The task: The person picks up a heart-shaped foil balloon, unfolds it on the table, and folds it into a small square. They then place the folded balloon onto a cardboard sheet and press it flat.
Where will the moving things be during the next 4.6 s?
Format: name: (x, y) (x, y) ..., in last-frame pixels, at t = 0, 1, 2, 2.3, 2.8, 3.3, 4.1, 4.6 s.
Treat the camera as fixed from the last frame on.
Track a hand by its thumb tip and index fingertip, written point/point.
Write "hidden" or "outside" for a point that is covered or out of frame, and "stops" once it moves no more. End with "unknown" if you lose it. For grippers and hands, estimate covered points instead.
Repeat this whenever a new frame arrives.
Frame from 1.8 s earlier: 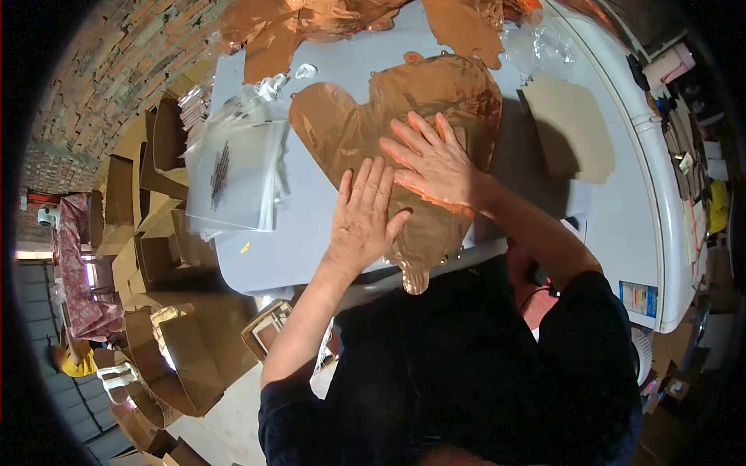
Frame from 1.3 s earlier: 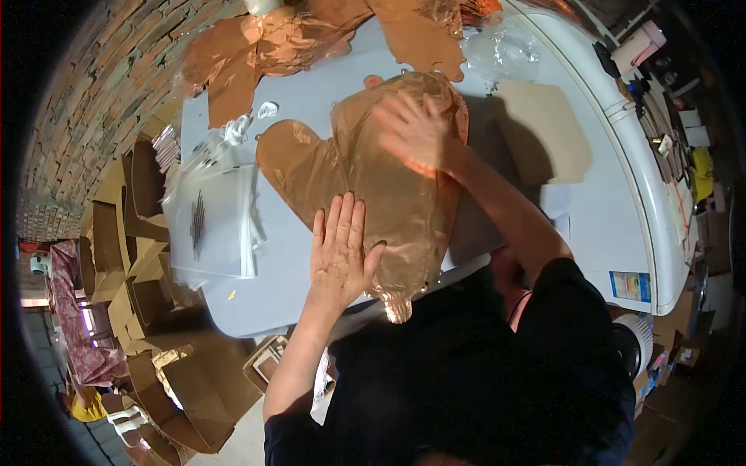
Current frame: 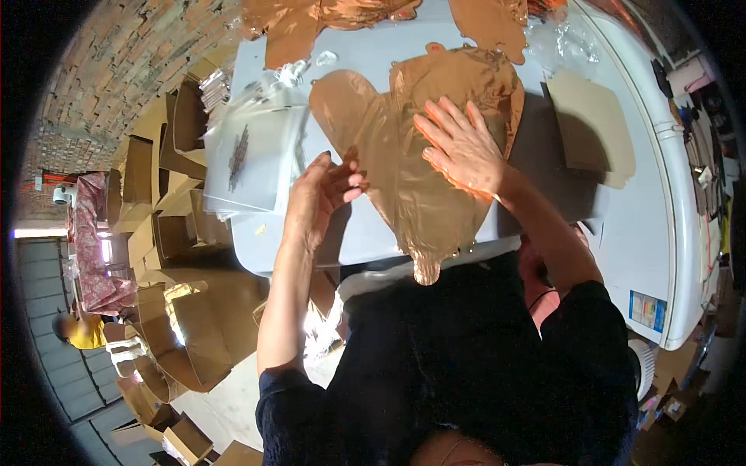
copper heart-shaped foil balloon: (422, 146) (448, 142) (446, 143) (447, 144) (449, 144) (451, 145) stops
left hand: (324, 155)/(341, 157) (412, 113)/(411, 103) (400, 130)/(396, 99) (404, 132)/(399, 99) (414, 143)/(404, 103) (417, 147)/(404, 105) (416, 148)/(405, 106) (419, 218)/(429, 176)
right hand: (428, 151)/(421, 117) (429, 154)/(423, 125) (429, 151)/(422, 119) (431, 148)/(424, 118) (429, 146)/(424, 114) (444, 149)/(438, 121) (421, 121)/(410, 89) (419, 118)/(410, 88)

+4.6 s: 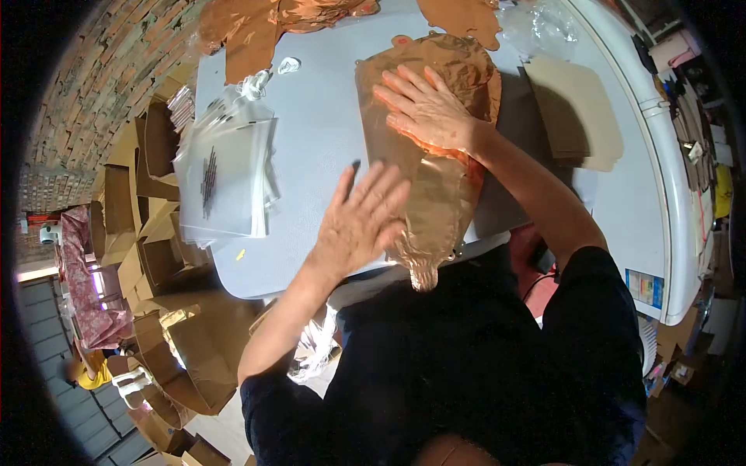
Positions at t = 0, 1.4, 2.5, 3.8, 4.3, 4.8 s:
left hand: (401, 226)/(407, 181) (434, 130)/(414, 91) unknown
right hand: (391, 118)/(379, 88) (460, 68)/(479, 47) (467, 43)/(474, 42) (440, 74)/(432, 47) (432, 81)/(424, 54) (429, 88)/(422, 59)

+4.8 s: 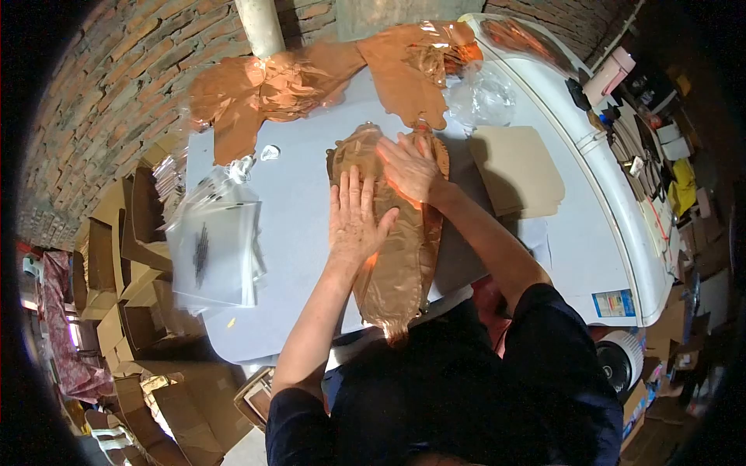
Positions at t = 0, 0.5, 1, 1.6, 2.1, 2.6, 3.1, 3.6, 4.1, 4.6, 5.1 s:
left hand: (395, 210)/(368, 174) (384, 190)/(362, 158) (394, 198)/(378, 166) (393, 198)/(378, 167) (393, 197)/(379, 167) (392, 199)/(378, 181) (396, 202)/(380, 174) (397, 201)/(380, 169) (398, 204)/(379, 172) (395, 205)/(383, 177) (390, 209)/(386, 179)
right hand: (388, 172)/(381, 146) (388, 170)/(382, 145) (386, 167)/(382, 145) (429, 150)/(431, 137) (425, 138)/(432, 132) (417, 171)/(414, 149) (427, 243)/(423, 217) (424, 218)/(420, 199) (419, 215)/(433, 186) (421, 210)/(413, 195) (401, 217)/(398, 189)

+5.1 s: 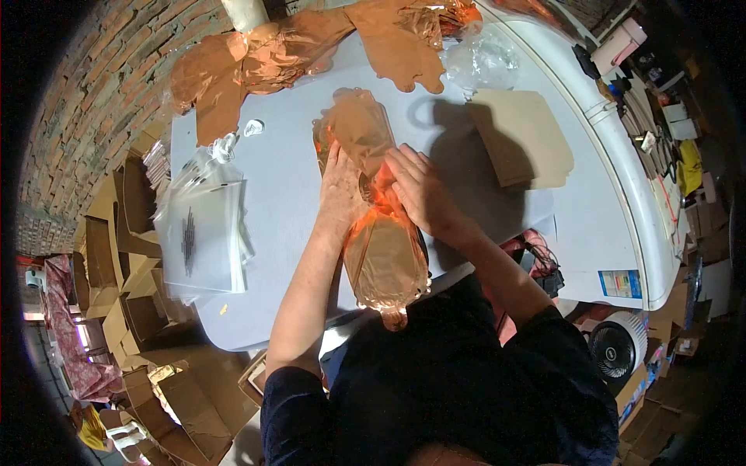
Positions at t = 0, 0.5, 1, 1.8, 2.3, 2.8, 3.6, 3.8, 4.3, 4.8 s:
left hand: (383, 179)/(378, 147) (379, 177)/(371, 148) (374, 172)/(370, 145) (359, 156)/(344, 118) (375, 148)/(367, 123) (368, 153)/(365, 125) (370, 153)/(366, 125) (368, 153)/(366, 127) (363, 154)/(364, 128) (399, 185)/(401, 153)
right hand: (396, 189)/(392, 158) (394, 189)/(387, 159) (381, 174)/(384, 140) (379, 178)/(376, 150) (378, 177)/(377, 158) (396, 201)/(390, 172) (415, 261)/(418, 251) (414, 258)/(413, 255) (403, 249)/(401, 209) (403, 249)/(401, 210)

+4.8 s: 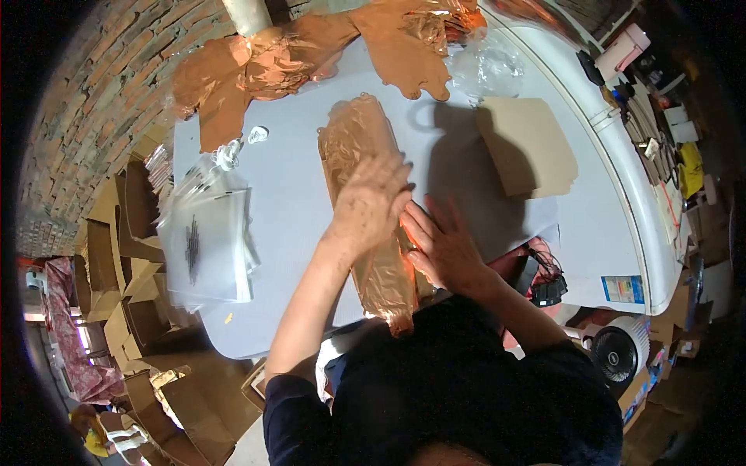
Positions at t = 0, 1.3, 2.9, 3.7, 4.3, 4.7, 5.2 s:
left hand: (406, 195)/(409, 163) (403, 218)/(410, 185) (403, 217)/(402, 176) (408, 223)/(405, 184) (398, 213)/(400, 180) stops
right hand: (410, 258)/(408, 219) (381, 153)/(379, 123) (449, 360)/(453, 363) (438, 288)/(430, 270) (415, 240)/(404, 228) (421, 262)/(408, 249) (412, 251)/(397, 235)

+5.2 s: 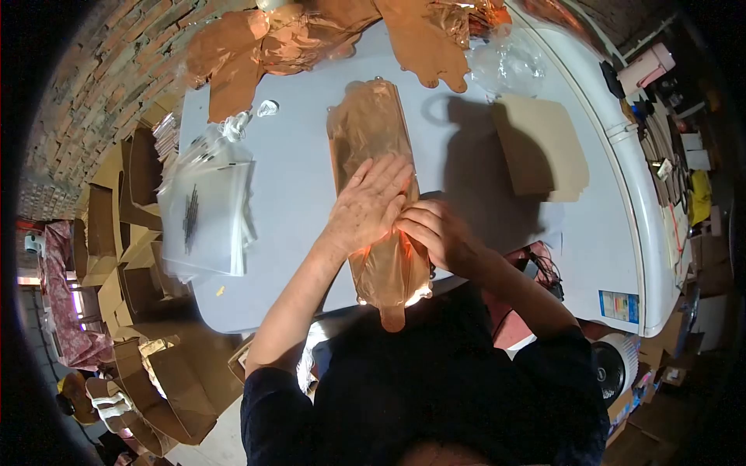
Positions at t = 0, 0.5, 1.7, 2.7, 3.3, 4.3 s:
copper heart-shaped foil balloon: (379, 198) (377, 208) (378, 238) (362, 170) (357, 166) (355, 167)
left hand: (399, 198)/(407, 163) (404, 205)/(403, 168) (384, 226)/(393, 187) (342, 251)/(337, 234) (340, 235)/(330, 235) (376, 231)/(357, 180)
right hand: (413, 241)/(399, 223) (406, 241)/(394, 223) (406, 275)/(389, 263) (375, 182)/(370, 180) (366, 174)/(366, 180) (368, 184)/(370, 185)

